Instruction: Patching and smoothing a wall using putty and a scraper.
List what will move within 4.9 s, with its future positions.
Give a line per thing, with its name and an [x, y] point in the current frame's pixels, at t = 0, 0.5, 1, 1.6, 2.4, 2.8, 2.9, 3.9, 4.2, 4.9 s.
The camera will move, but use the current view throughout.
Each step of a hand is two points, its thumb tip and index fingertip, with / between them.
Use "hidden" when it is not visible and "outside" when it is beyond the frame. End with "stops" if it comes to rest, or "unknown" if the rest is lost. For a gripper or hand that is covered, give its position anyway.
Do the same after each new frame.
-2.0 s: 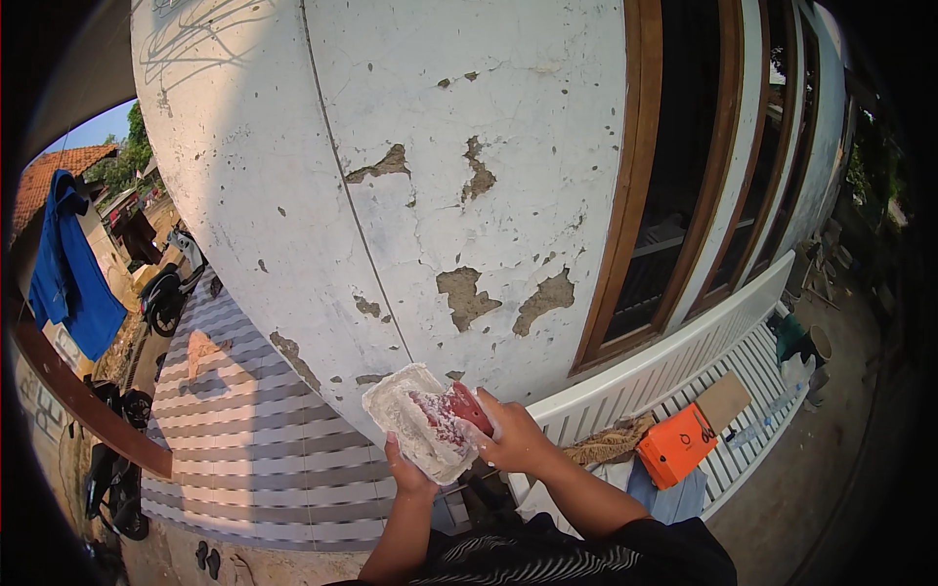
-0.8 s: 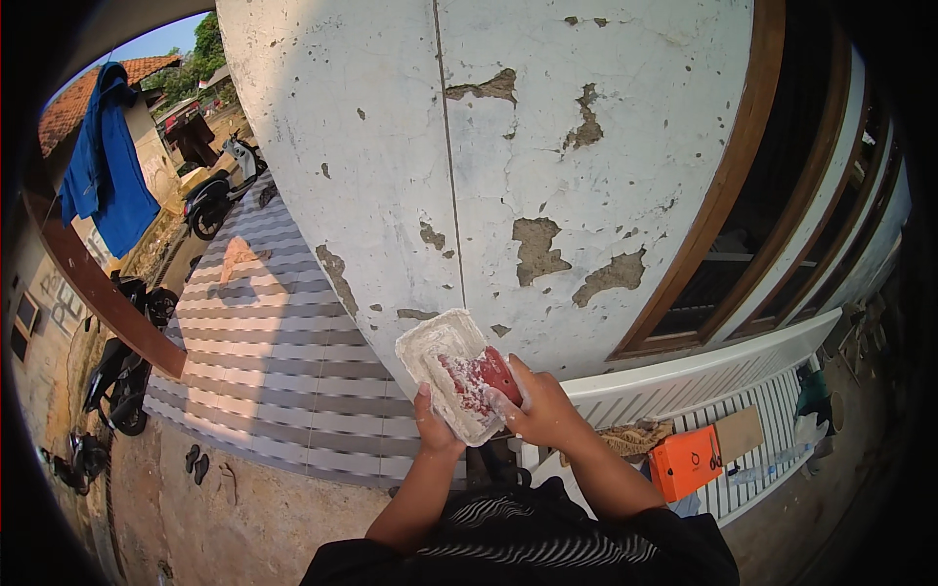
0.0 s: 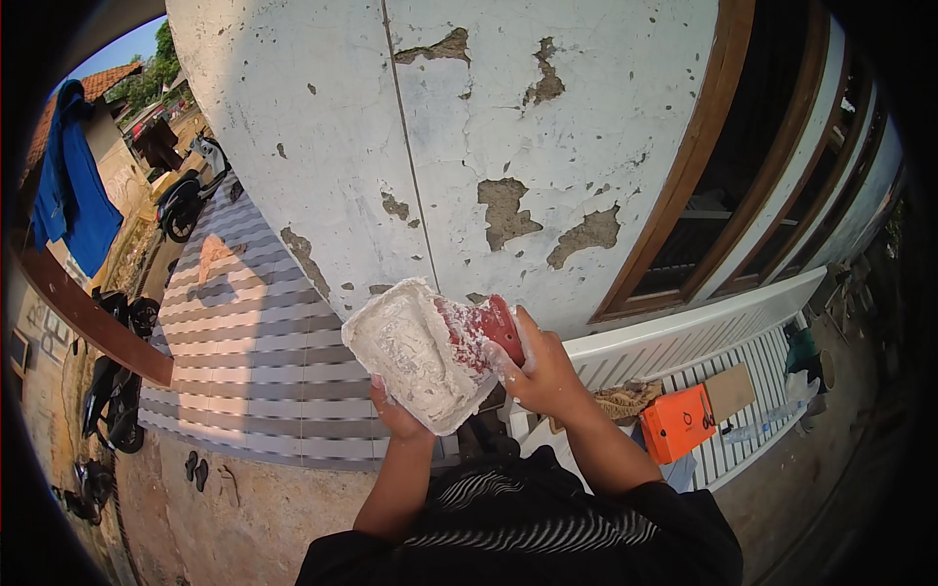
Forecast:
plastic tub of white putty: [418, 356] [426, 355] [434, 354] [428, 358] [423, 356] [425, 353] [419, 348] [452, 363] [452, 368] [481, 392]
red putty scraper: [479, 333] [474, 334] [491, 334] [489, 347] [461, 398] [467, 372] [485, 355] [551, 319] [537, 334] [550, 338]
right hand: [491, 352]/[495, 320] [487, 351]/[491, 318] [505, 352]/[511, 320] [497, 362]/[502, 335] [460, 407]/[465, 393] [475, 394]/[478, 367] [494, 367]/[499, 336] [570, 333]/[583, 304] [555, 345]/[561, 316] [569, 337]/[569, 324]

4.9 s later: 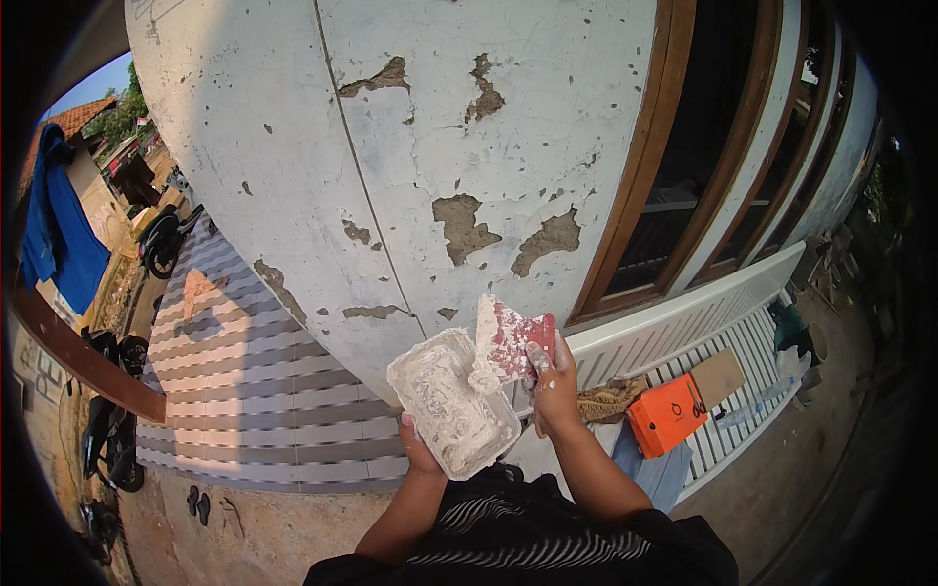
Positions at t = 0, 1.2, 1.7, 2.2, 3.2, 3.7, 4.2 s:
plastic tub of white putty: [451, 403] [422, 392] [429, 389] [414, 381] stops
red putty scraper: [513, 344] [486, 349] [501, 338] [504, 316] [480, 370] [494, 354] [507, 342]
left hand: [402, 413]/[432, 374] [358, 400]/[394, 353] [378, 403]/[405, 361] [362, 386]/[392, 353] [359, 393]/[389, 353] [358, 394]/[389, 355] [367, 399]/[395, 359]
right hand: [531, 342]/[531, 330] [509, 341]/[499, 321] [518, 346]/[518, 318] [526, 329]/[526, 310] [508, 389]/[496, 361] [511, 375]/[504, 367] [516, 369]/[506, 360]

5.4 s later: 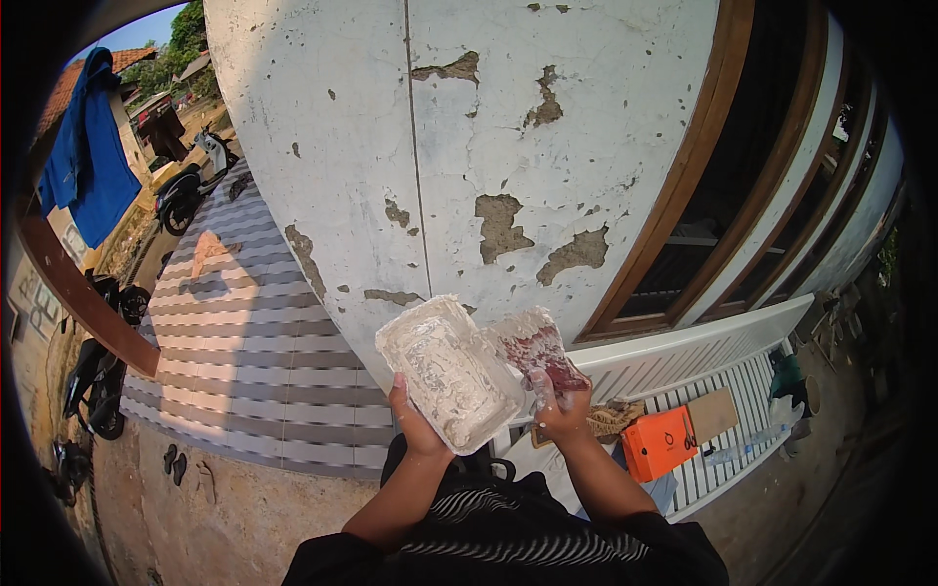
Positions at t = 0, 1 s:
red putty scraper: [535, 350] [517, 364]

